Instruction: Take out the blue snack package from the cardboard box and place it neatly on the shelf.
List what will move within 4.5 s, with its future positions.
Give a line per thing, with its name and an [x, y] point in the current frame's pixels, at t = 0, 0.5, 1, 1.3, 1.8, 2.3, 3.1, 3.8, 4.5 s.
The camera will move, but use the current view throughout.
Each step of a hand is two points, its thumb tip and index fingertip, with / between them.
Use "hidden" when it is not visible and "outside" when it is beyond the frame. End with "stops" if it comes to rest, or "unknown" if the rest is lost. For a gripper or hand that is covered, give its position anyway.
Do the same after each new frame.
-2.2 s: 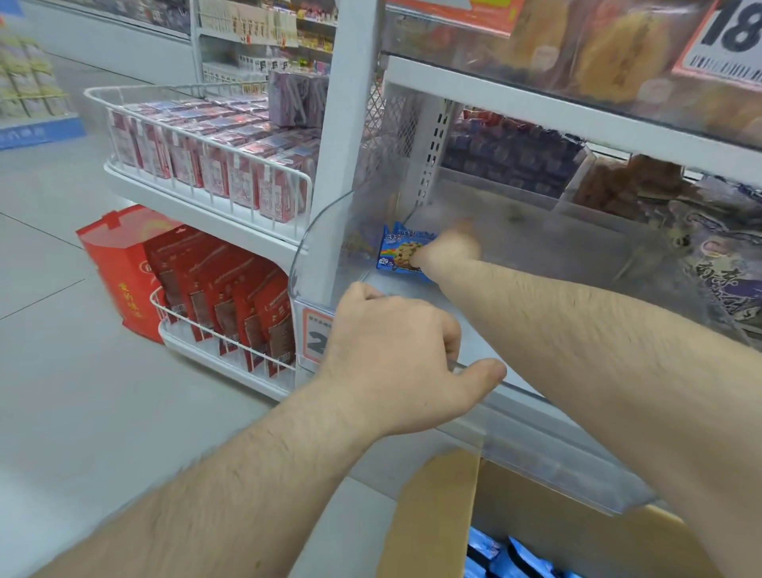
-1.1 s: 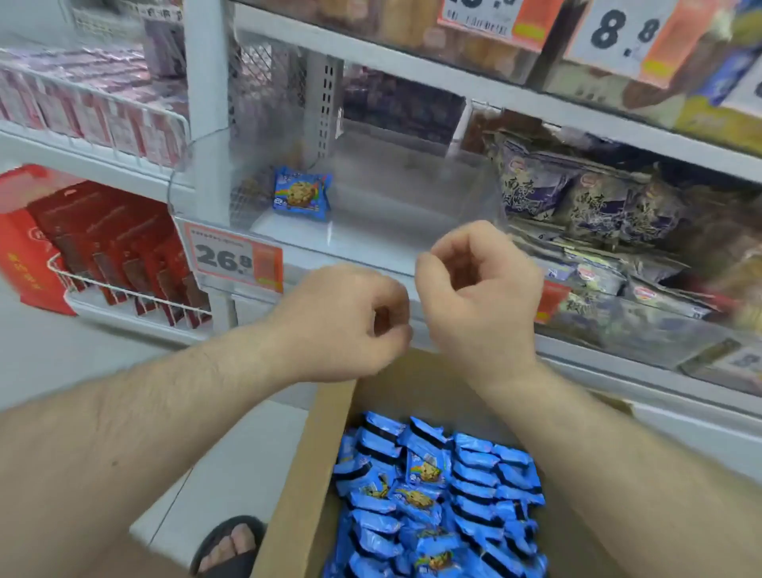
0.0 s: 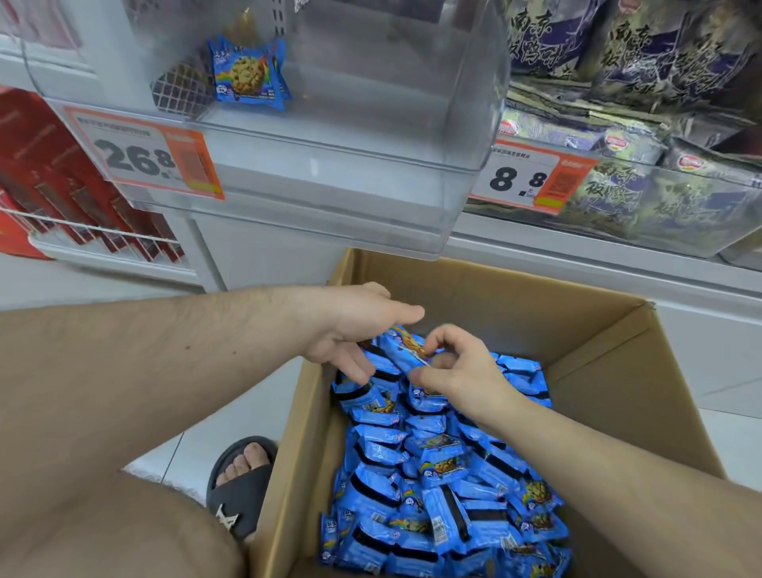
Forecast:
blue cookie packet: [406, 348] [377, 340] [370, 318] [367, 291] hidden hidden hidden hidden hidden
blue cookie packet: [436, 445] [430, 458] [444, 364] [415, 315] [357, 229] [280, 92] [237, 91] stops
left hand: [424, 319]/[400, 312] [374, 345]/[399, 326] [358, 336]/[406, 279] [364, 341]/[420, 270] [360, 265]/[374, 196] [312, 144]/outside [270, 133]/[234, 150] [269, 131]/[231, 148] [317, 140]/[310, 119]
right hand: [405, 378]/[425, 359] [448, 460]/[433, 436] [433, 383]/[457, 344] [405, 341]/[427, 288] [406, 209]/[429, 150] [296, 141]/[292, 73] [236, 105]/[255, 78] [224, 92]/[275, 59] [301, 49]/[312, 60]

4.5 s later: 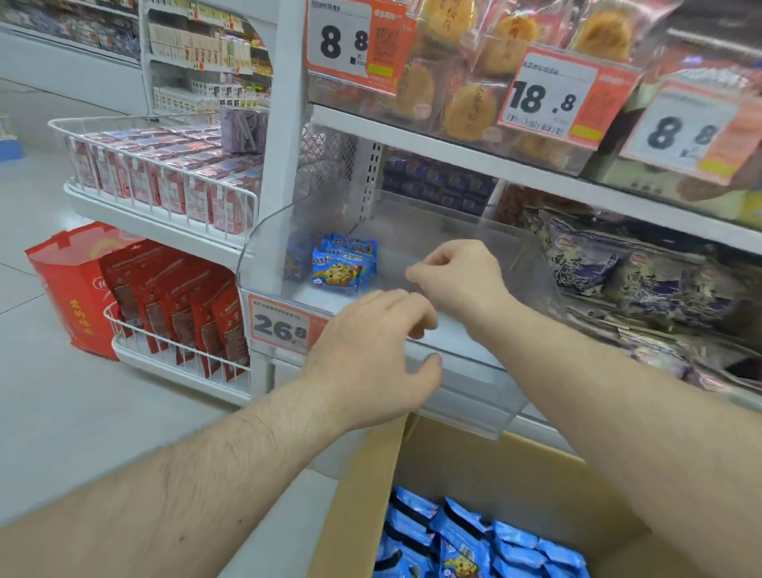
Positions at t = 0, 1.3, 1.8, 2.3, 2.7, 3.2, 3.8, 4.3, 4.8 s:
blue cookie packet: hidden [478, 575] [444, 558] [442, 525] [445, 512] hidden hidden hidden hidden
blue cookie packet: hidden hidden outside outside [526, 564] [495, 514] [453, 382] [400, 262] [324, 275]
left hand: [437, 353]/[428, 333] outside/[454, 502] [441, 561]/[458, 537] [438, 529]/[456, 503] [425, 528]/[460, 490] [454, 547]/[494, 482] [443, 421]/[453, 349] [380, 302]/[362, 295] [392, 321]/[353, 341]
right hand: [413, 272]/[420, 279] outside/[478, 566] outside outside outside/[513, 552] [495, 534]/[500, 490] [439, 398]/[448, 339] [395, 269]/[411, 258] [327, 285]/[343, 261]

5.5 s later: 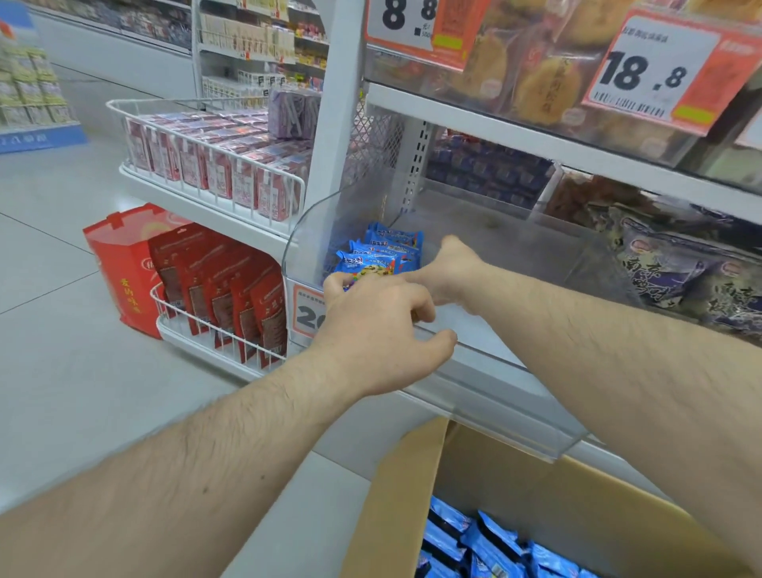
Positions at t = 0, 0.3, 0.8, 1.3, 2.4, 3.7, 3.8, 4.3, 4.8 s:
blue cookie packet: hidden hidden outside outside outside [640, 490] [649, 471] hidden hidden
blue cookie packet: hidden hidden outside outside outside [545, 479] [544, 466] [543, 232] [354, 275]
left hand: [461, 321]/[432, 320] [522, 372]/[506, 367] outside [501, 553]/[486, 549] outside/[528, 537] [509, 499]/[541, 368] [508, 489]/[541, 340] [436, 356]/[433, 296] [402, 345]/[417, 337]
right hand: [393, 279]/[432, 261] [503, 294]/[505, 304] outside outside outside [548, 521]/[550, 388] [525, 511]/[529, 382] [521, 257]/[542, 206] [364, 290]/[359, 263]

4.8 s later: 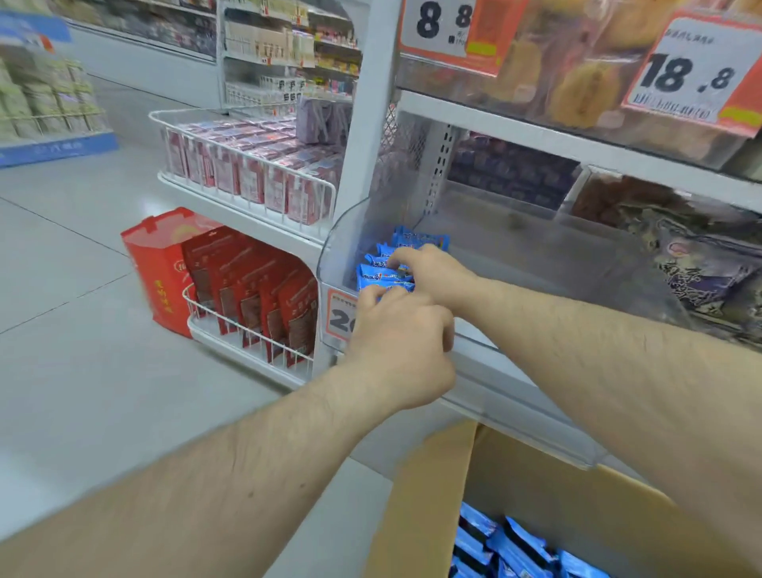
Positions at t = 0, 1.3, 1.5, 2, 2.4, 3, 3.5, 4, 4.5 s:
blue cookie packet: hidden hidden hidden outside [525, 550] [515, 540] [513, 505] [547, 486] hidden
blue cookie packet: hidden hidden hidden hidden outside outside [605, 571] [605, 547] [591, 511]
left hand: [436, 349]/[450, 341] [548, 458]/[573, 451] [512, 535]/[529, 539] [521, 536]/[527, 524] [558, 530]/[531, 533] [498, 552]/[531, 520] [502, 529]/[525, 477] outside/[583, 493] [559, 537]/[575, 461]
right hand: [394, 293]/[388, 266] [615, 379]/[616, 387] [572, 542]/[575, 556] outside outside/[553, 570] outside outside/[629, 562] outside/[611, 529] outside/[607, 439]

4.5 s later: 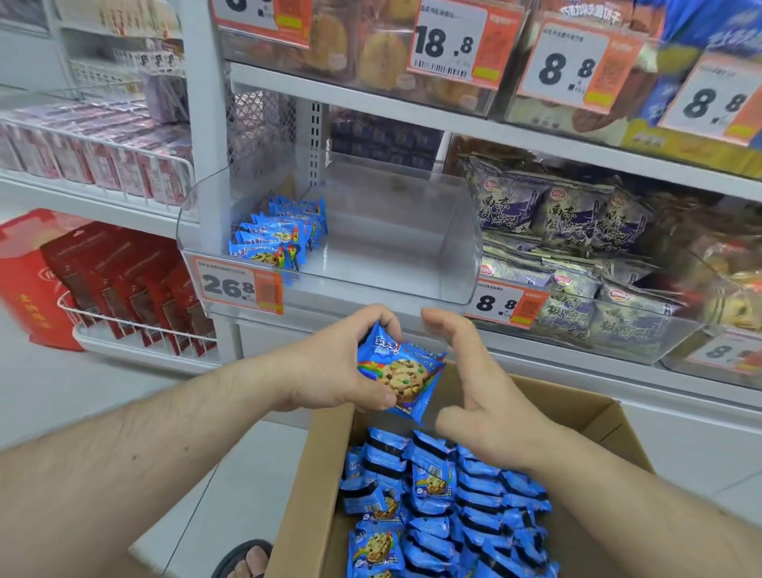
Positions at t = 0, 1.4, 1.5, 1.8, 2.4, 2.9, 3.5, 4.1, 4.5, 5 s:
blue cookie packet: [400, 372] [247, 235] [251, 238] [252, 243] [257, 257] stops
blue cookie packet: hidden hidden hidden hidden hidden outside [398, 481] [392, 461] [388, 461] [366, 426]
blue cookie packet: hidden hidden hidden hidden hidden hidden outside outside outside [442, 431]
left hand: [394, 402]/[399, 347] [216, 278]/[246, 258] [216, 276]/[246, 257] [222, 273]/[248, 251] [371, 384]/[388, 390] [378, 458]/[404, 477] [398, 426]/[384, 431] [407, 446]/[402, 440] [402, 446]/[405, 442] [377, 413]/[395, 413]
right hand: [435, 412]/[413, 324] [244, 255]/[257, 238] [254, 253]/[266, 238] [278, 254]/[276, 248] [400, 350]/[408, 359] outside/[378, 570] [422, 502]/[428, 509] outside outside [445, 453]/[466, 444]

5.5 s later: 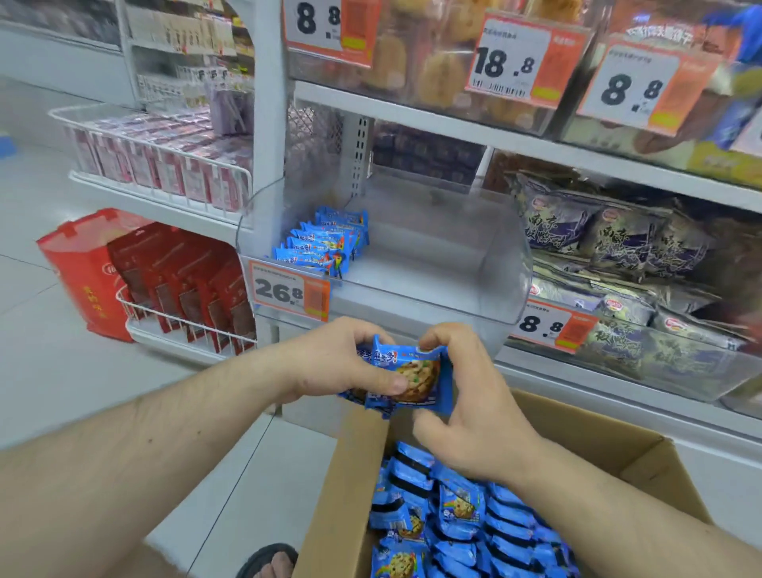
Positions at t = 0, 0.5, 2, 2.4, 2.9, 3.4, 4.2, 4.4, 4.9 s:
blue cookie packet: [363, 393] [314, 350] [284, 260] [283, 259] [281, 256] [308, 260] stops
blue cookie packet: [412, 377] [327, 235] [392, 245] [386, 239] [386, 237] [393, 247] stops
blue cookie packet: hidden hidden hidden hidden hidden hidden outside [436, 479] [422, 439]
left hand: [408, 391]/[399, 373] [323, 335]/[323, 336] [367, 267]/[347, 284] [367, 266]/[347, 283] [370, 257]/[357, 273] [444, 371]/[433, 378] [430, 457]/[429, 462] [455, 439]/[425, 451] [425, 442]/[438, 427]
right hand: [419, 402]/[414, 348] [335, 235]/[345, 220] [399, 240]/[407, 234] [408, 235]/[405, 232] [407, 232]/[405, 223] [458, 310]/[458, 315] outside [446, 492]/[455, 484] [427, 545]/[426, 504]

